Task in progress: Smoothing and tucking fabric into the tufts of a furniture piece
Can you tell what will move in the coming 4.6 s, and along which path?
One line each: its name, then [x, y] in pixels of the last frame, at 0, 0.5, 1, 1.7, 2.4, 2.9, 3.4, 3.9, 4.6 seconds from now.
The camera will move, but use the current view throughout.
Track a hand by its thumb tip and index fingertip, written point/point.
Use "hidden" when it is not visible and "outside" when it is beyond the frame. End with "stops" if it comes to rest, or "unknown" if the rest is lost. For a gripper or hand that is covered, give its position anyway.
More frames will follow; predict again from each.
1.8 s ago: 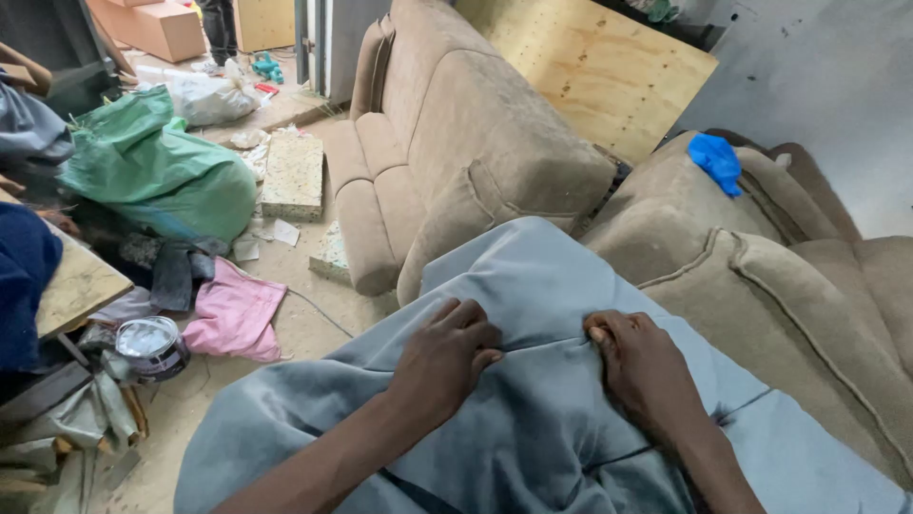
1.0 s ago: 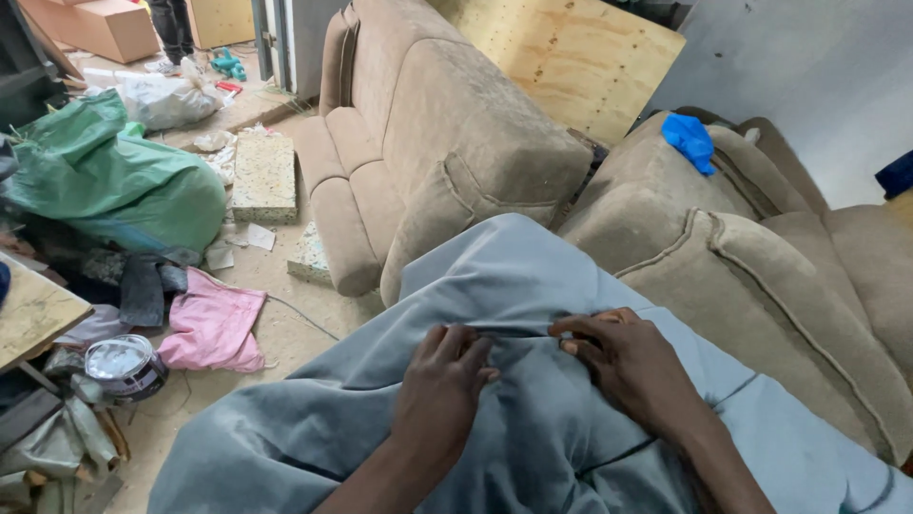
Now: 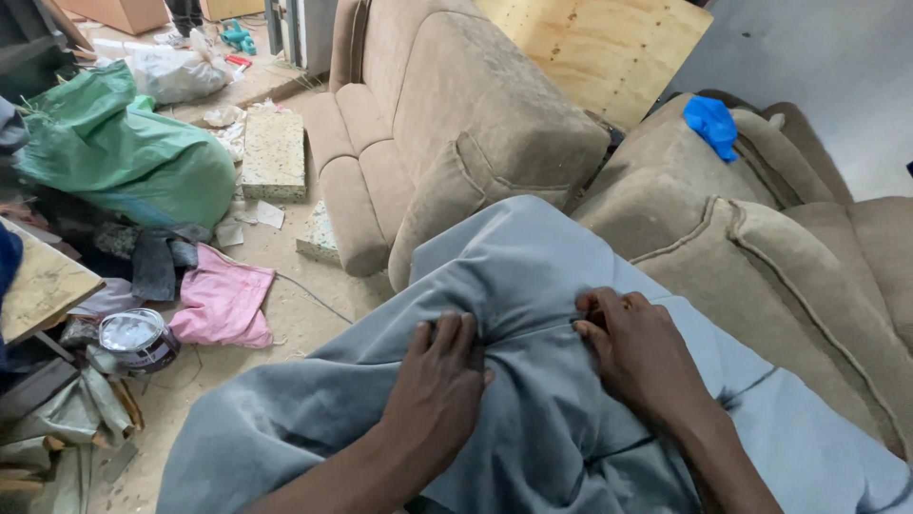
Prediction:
grey-blue velvet upholstery fabric: [531, 385] [531, 387] [548, 402] [665, 469] [677, 501] [696, 513] [691, 511] outside outside
left hand: [497, 377]/[478, 355] [517, 424]/[490, 352] [459, 382]/[479, 365] [574, 317]/[586, 324] [570, 336]/[606, 325] [578, 438]/[591, 343] [562, 457]/[609, 337] [557, 460]/[607, 338] [550, 423]/[588, 315]
right hand: [578, 328]/[584, 311] [597, 321]/[587, 313] [624, 332]/[624, 303] [582, 402]/[590, 398] [556, 458]/[572, 453] [550, 475]/[563, 421] [718, 388]/[699, 393] [685, 389]/[695, 364] outside

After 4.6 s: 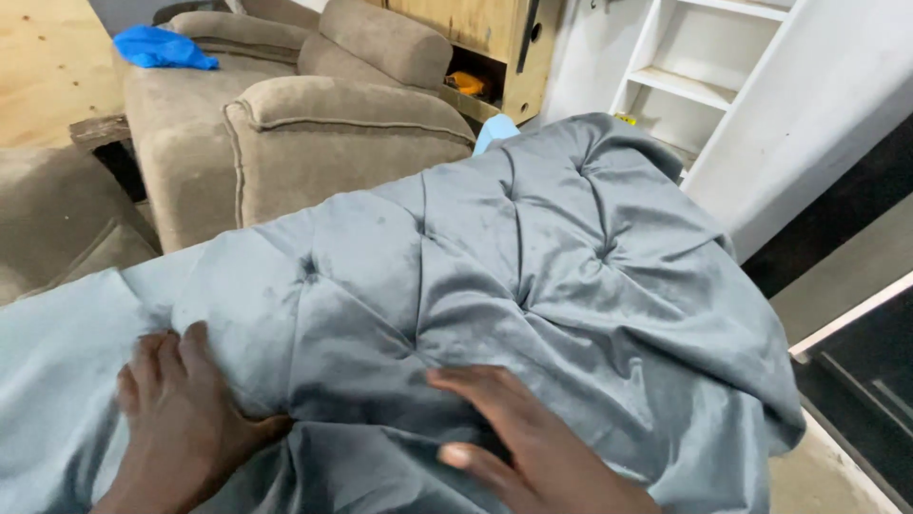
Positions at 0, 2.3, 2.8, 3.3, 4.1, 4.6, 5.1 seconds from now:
grey-blue velvet upholstery fabric: [421, 350] [490, 307] [523, 286] [559, 262] [555, 262] [586, 248] [545, 244]

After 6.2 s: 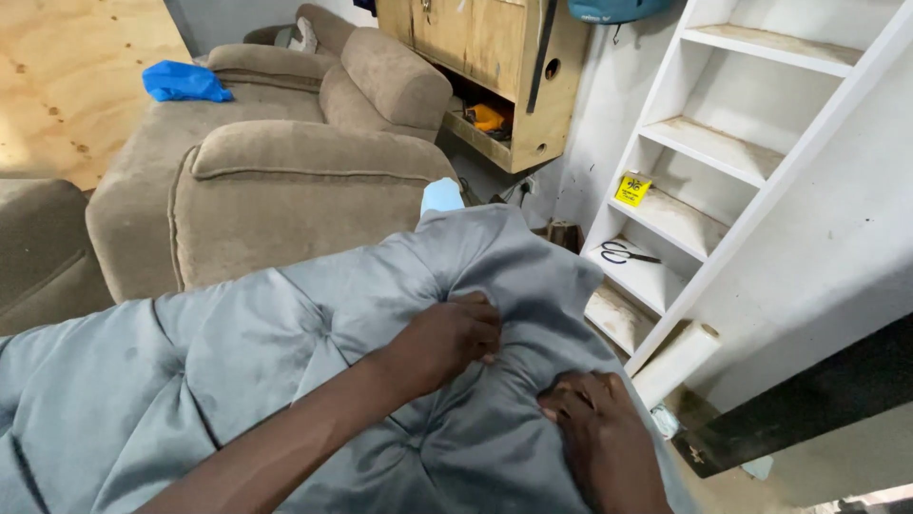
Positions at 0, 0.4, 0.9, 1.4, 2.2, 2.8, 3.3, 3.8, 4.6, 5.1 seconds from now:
grey-blue velvet upholstery fabric: [335, 385] [340, 379] [319, 389] [317, 372] [335, 371] [346, 384] [336, 403] [340, 400] [348, 370] [346, 380]
left hand: [498, 358]/[482, 366] [494, 341]/[480, 357] [463, 316]/[473, 314] [472, 323]/[467, 335] [472, 309]/[464, 319] [534, 371]/[472, 331] [541, 401]/[481, 317] [523, 385]/[512, 384] [458, 300]/[463, 308] [490, 356]/[464, 316]
right hand: [547, 416]/[540, 403] [547, 430]/[550, 393] [567, 416]/[568, 402] [531, 416]/[536, 383] [571, 442]/[568, 425] [630, 344]/[643, 354] [622, 390]/[637, 357] [550, 434]/[547, 424] [541, 441]/[532, 398] [545, 440]/[541, 410]

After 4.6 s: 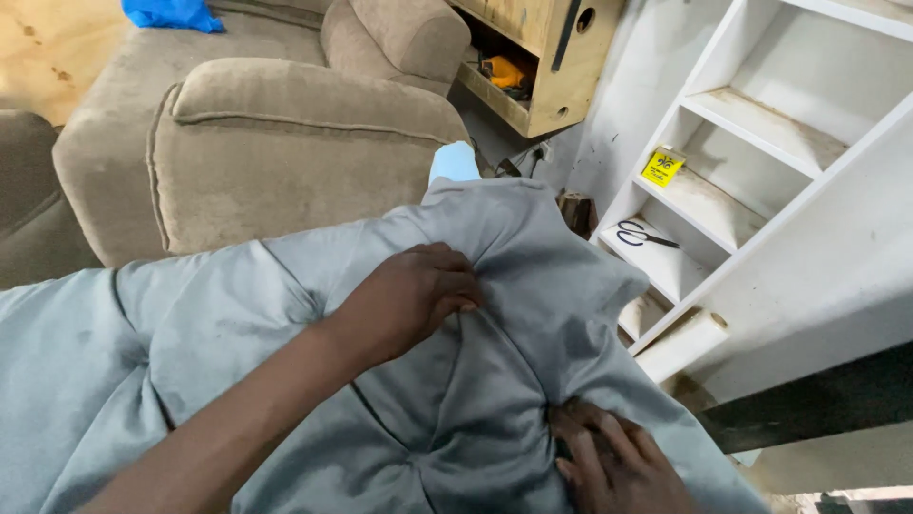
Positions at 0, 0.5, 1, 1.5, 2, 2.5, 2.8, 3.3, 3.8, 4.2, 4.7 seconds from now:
grey-blue velvet upholstery fabric: [342, 371] [340, 378] [281, 479] [257, 468] [249, 448] [247, 469] [244, 475] [245, 457] [250, 448] [252, 452] [245, 449]
left hand: [476, 299]/[480, 307] [505, 362]/[479, 314] [487, 340]/[460, 275] [473, 319]/[450, 340] [473, 323]/[452, 326] [455, 317]/[449, 314] [442, 312]/[446, 324] [463, 364]/[448, 373] [462, 373]/[454, 367] [443, 385]/[431, 387] [446, 399]/[436, 404]
right hand: [557, 459]/[550, 411] [559, 453]/[556, 419] [518, 352]/[488, 319] [473, 295]/[449, 290] [471, 310]/[461, 306] [478, 315]/[467, 306] [470, 309]/[458, 314] [479, 325]/[455, 321] [462, 319]/[461, 318] [461, 304]/[465, 309] [460, 303]/[467, 307]

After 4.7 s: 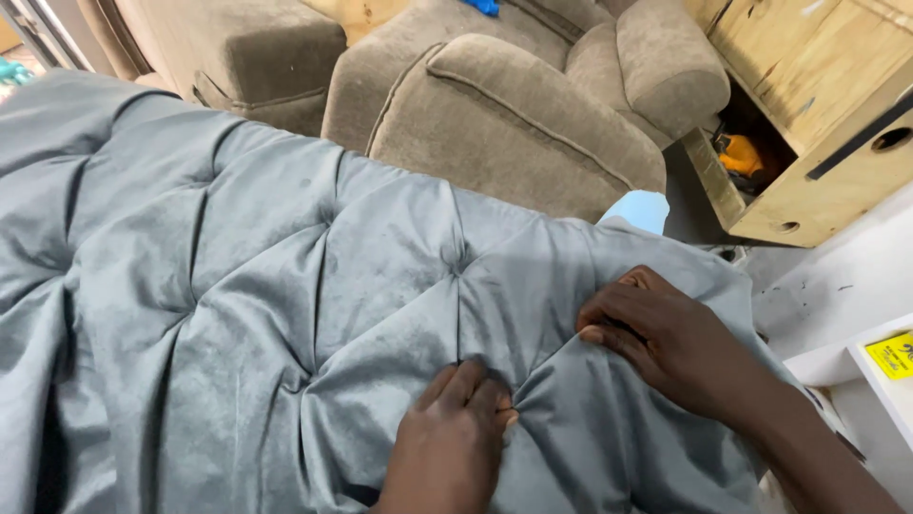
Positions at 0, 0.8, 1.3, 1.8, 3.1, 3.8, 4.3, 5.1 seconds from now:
grey-blue velvet upholstery fabric: [342, 328] [346, 329] [344, 337] [327, 338] [339, 328] [328, 332] [323, 333] [334, 332]
left hand: [514, 409]/[503, 406] [527, 416]/[507, 404] [499, 394]/[491, 405] [488, 421]/[482, 415] [476, 446]/[476, 433] [493, 432]/[465, 424] [483, 435]/[470, 442] [477, 438]/[464, 438]
right hand: [584, 330]/[586, 339] [588, 333]/[584, 341] [583, 338]/[582, 343] [584, 341]/[578, 333] [581, 351]/[580, 323] [525, 392]/[506, 377] [511, 413]/[495, 400] [584, 343]/[574, 319]

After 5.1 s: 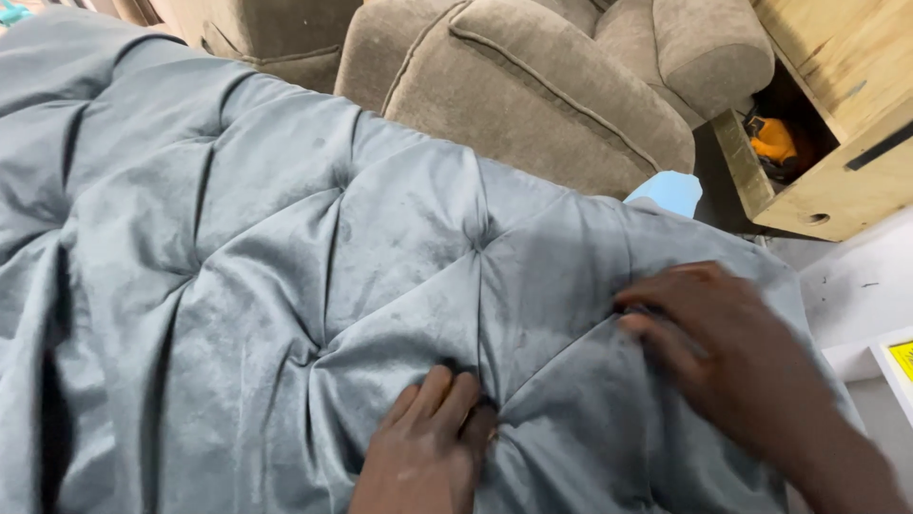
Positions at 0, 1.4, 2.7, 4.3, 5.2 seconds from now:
grey-blue velvet upholstery fabric: [349, 307] [483, 301] [465, 314] [442, 338] [417, 336]
left hand: [496, 425]/[481, 423] [665, 325]/[642, 339] [666, 446]/[639, 433] [627, 482]/[639, 320] [655, 465]/[643, 320]
right hand: [618, 333]/[607, 307] [634, 444]/[628, 446] outside unknown

